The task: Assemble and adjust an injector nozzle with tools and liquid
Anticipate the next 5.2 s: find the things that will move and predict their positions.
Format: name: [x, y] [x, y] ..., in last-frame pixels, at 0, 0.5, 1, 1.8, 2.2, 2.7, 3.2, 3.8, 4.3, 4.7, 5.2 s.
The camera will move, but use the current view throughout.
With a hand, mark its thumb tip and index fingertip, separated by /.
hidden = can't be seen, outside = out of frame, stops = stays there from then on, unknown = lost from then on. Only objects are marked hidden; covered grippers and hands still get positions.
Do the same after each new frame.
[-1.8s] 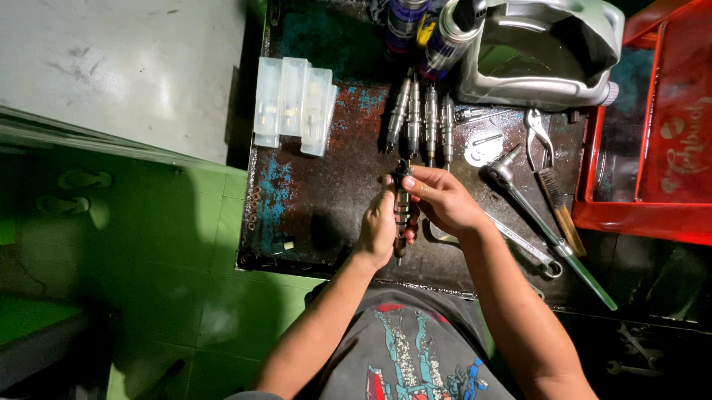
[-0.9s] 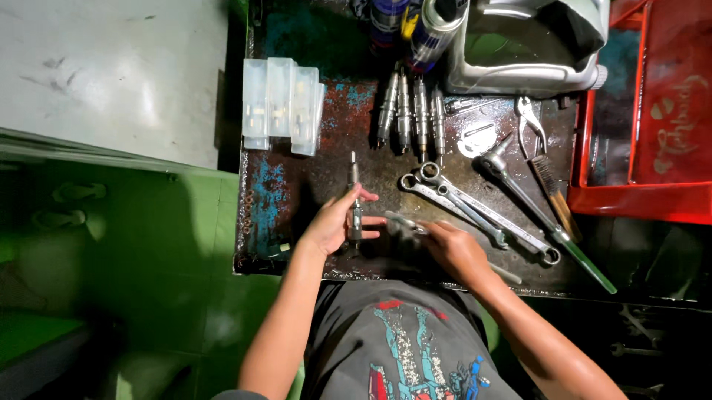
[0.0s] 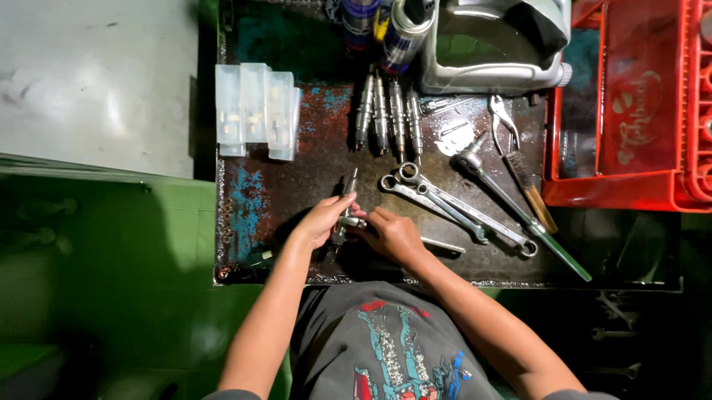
steel fuel injector: [346, 209] [347, 208] [347, 207] [350, 197] [350, 197] [352, 194] [364, 204] [390, 221] [381, 185] [379, 193] [383, 194]
adjustable wrench: [400, 236] [447, 252] stops
long double ring wrench: [468, 209] [472, 206] [416, 256] [427, 245] [429, 231] [443, 237] [483, 210] [484, 226] stops
left hand: [359, 194]/[361, 208] [359, 194]/[360, 207] [363, 195]/[363, 205] [365, 194]/[358, 207] [362, 195]/[354, 210] [364, 196]/[354, 210] [387, 216]/[371, 215] [362, 213]/[373, 214] [379, 203]/[375, 177] [378, 206]/[373, 184] [389, 223]/[383, 185]
right hand: [358, 232]/[368, 224] [480, 230]/[484, 208] [411, 260]/[417, 257] [416, 253]/[439, 255] [423, 242]/[440, 251] [442, 249]/[454, 258] [500, 229]/[508, 233] [412, 212]/[412, 210] [380, 231]/[371, 214] [377, 237]/[367, 215] [501, 248]/[482, 245]

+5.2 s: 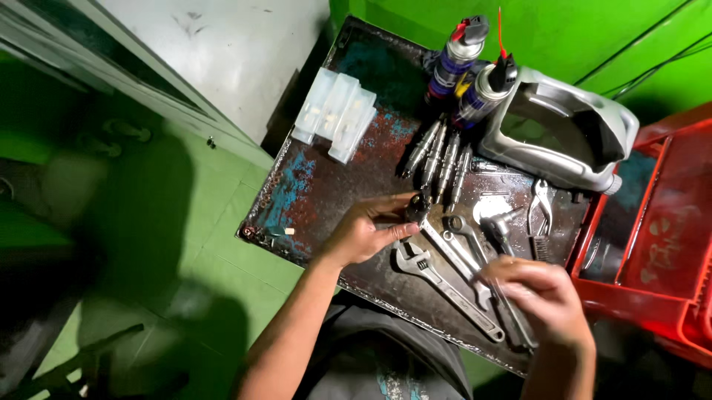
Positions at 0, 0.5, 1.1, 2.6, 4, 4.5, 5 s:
steel fuel injector: [418, 208] [442, 231] [400, 242] [372, 216] [369, 260] [321, 201] [300, 170]
left hand: [413, 233]/[420, 201] [448, 250]/[449, 216] [412, 247]/[402, 237] [376, 195]/[381, 200] [363, 218]/[367, 253] [334, 200]/[309, 174] [299, 188]/[287, 169]
right hand: [501, 289]/[485, 282] [423, 263]/[428, 237] [413, 265]/[405, 267] [394, 251]/[388, 239] [371, 288]/[379, 288] [316, 238]/[325, 236] [339, 229]/[341, 220]

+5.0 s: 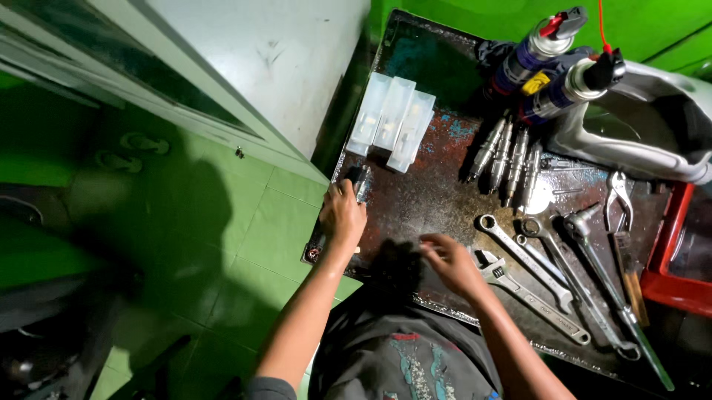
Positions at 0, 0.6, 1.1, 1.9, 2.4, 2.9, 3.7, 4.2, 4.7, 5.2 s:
steel fuel injector: [362, 187] [345, 174] [351, 183] [354, 192] [347, 186] [347, 184] [354, 181] [359, 181] [358, 179] [357, 194]
steel fuel injector: [530, 174] [530, 174] [530, 174] [530, 174] [530, 174] [530, 174] [530, 174] [530, 174] [530, 174] [422, 232]
left hand: [362, 205]/[348, 187] [369, 194]/[354, 180] [361, 192]/[358, 171] [360, 203]/[350, 179] [352, 196]/[347, 178] [356, 195]/[343, 175] [360, 194]/[349, 172] [370, 192]/[348, 169] [375, 181]/[357, 165] [444, 210]/[444, 228]
right hand: [420, 250]/[418, 239] [397, 226]/[391, 221] [348, 296]/[340, 210] [522, 198]/[533, 197] [517, 200]/[527, 197] [517, 196]/[527, 197] [519, 194]/[532, 189] [519, 193]/[534, 187] [528, 190]/[534, 191] [502, 270]/[508, 253]

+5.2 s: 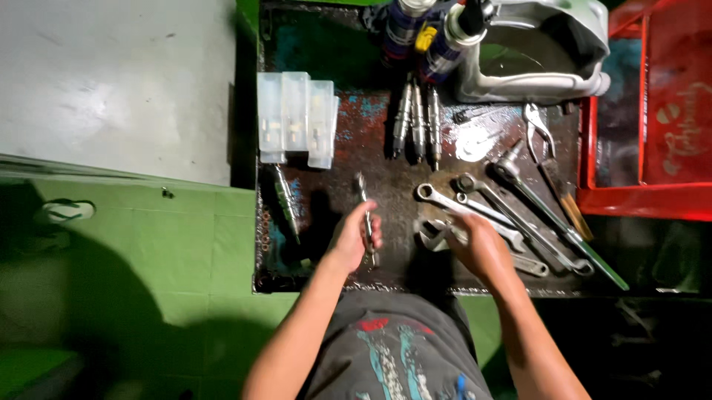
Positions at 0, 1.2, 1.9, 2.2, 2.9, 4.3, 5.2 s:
steel fuel injector: [366, 220] [483, 321] [377, 219] [376, 220] [378, 221] [382, 225] [386, 223]
adjustable wrench: [481, 249] [502, 280] [448, 260] [448, 263] [443, 271] stops
large combination wrench: [472, 216] [472, 216] [472, 216] [472, 216] [472, 216] [491, 226] [512, 249]
small combination wrench: [487, 212] [487, 212] [487, 212] [487, 212] hidden [430, 217] [404, 265]
left hand: [371, 197]/[378, 214] [533, 335]/[536, 251] [377, 217]/[377, 215] [375, 219]/[376, 214] [395, 226]/[384, 224] [402, 242]/[396, 208] [386, 243]/[384, 210]
right hand: [446, 236]/[448, 216] [504, 313]/[506, 293] [408, 260]/[411, 248] [399, 264]/[410, 247] [465, 217]/[462, 204] [496, 241]/[490, 228] [570, 267]/[534, 250]

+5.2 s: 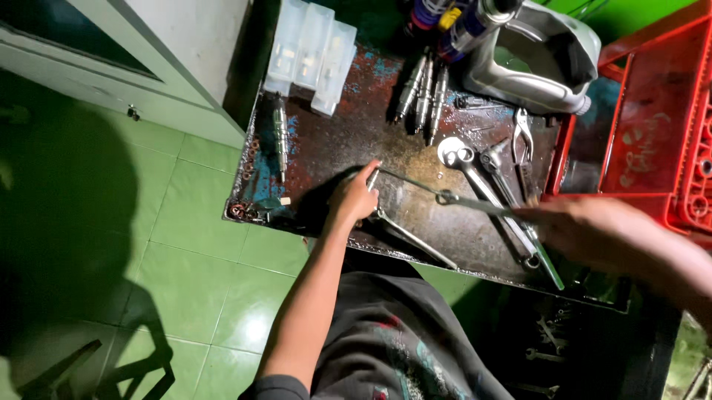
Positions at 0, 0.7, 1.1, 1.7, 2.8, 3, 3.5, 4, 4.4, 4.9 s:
steel fuel injector: [369, 187] [371, 183] [375, 184] [368, 186] [400, 186] [396, 170] [418, 196] [420, 182] [406, 176] [372, 172]
adjustable wrench: [414, 239] [414, 239] [414, 239] [414, 239] [475, 227] [491, 219] [557, 193] stops
large combination wrench: [495, 210] [493, 229] [474, 235] [497, 185] [501, 190] stops
small combination wrench: [411, 182] [424, 158] [417, 172] [458, 172] [458, 172] [458, 172] [458, 172] [434, 170] [420, 169] [407, 168]
left hand: [375, 192]/[378, 162] [377, 179]/[371, 189] [382, 178]/[375, 185] [377, 180]/[365, 181] [410, 186]/[400, 183] [408, 173]/[400, 168] [417, 215]/[409, 223] [411, 189]/[412, 181] [410, 191]/[408, 194] [383, 178]/[371, 195]
right hand: [542, 232]/[514, 214] [536, 274]/[561, 269] [496, 264]/[518, 267] [502, 226]/[505, 211] [428, 225]/[440, 222] [447, 209]/[469, 215] [494, 129]/[454, 160] [494, 127]/[451, 154] [443, 120]/[421, 135] [393, 171]/[403, 157]

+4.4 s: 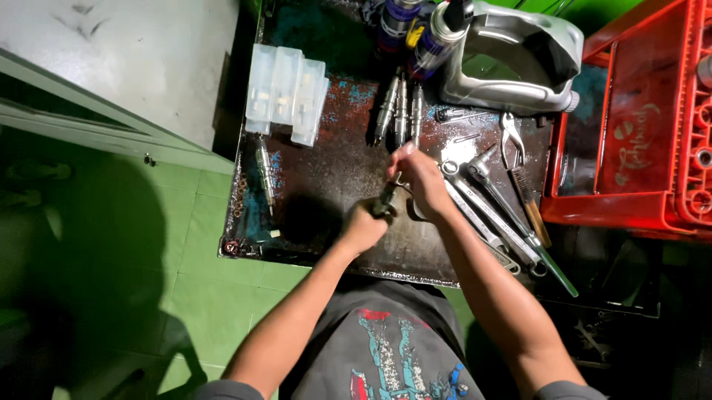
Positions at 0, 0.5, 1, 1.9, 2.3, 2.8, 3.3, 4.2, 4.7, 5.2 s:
steel fuel injector: [385, 200] [352, 199] [344, 183] [367, 204] [369, 199] [370, 200] [371, 203] [360, 201] [348, 210] [364, 213]
small combination wrench: [401, 191] [394, 189] [387, 184] [419, 174] hidden hidden hidden hidden [433, 182] [433, 182]
small dark nozzle cap nut: hidden hidden hidden [376, 191] [381, 190] [384, 190] [384, 194] [394, 178] [372, 182] [372, 182]
left hand: [391, 214]/[389, 217] [364, 204]/[353, 222] [352, 184]/[350, 200] [377, 218]/[365, 226] [369, 214]/[364, 211] [376, 212]/[374, 204] [388, 202]/[383, 204] [379, 207]/[378, 187] [360, 215]/[358, 204] [358, 223]/[364, 211]
right hand: [406, 146]/[390, 161] [380, 192]/[388, 178] [364, 185]/[356, 164] [405, 165]/[413, 171] [380, 211]/[371, 192] [383, 221]/[373, 173] [393, 203]/[384, 171] [396, 171]/[388, 170] [390, 183]/[388, 168] [380, 216]/[379, 206]

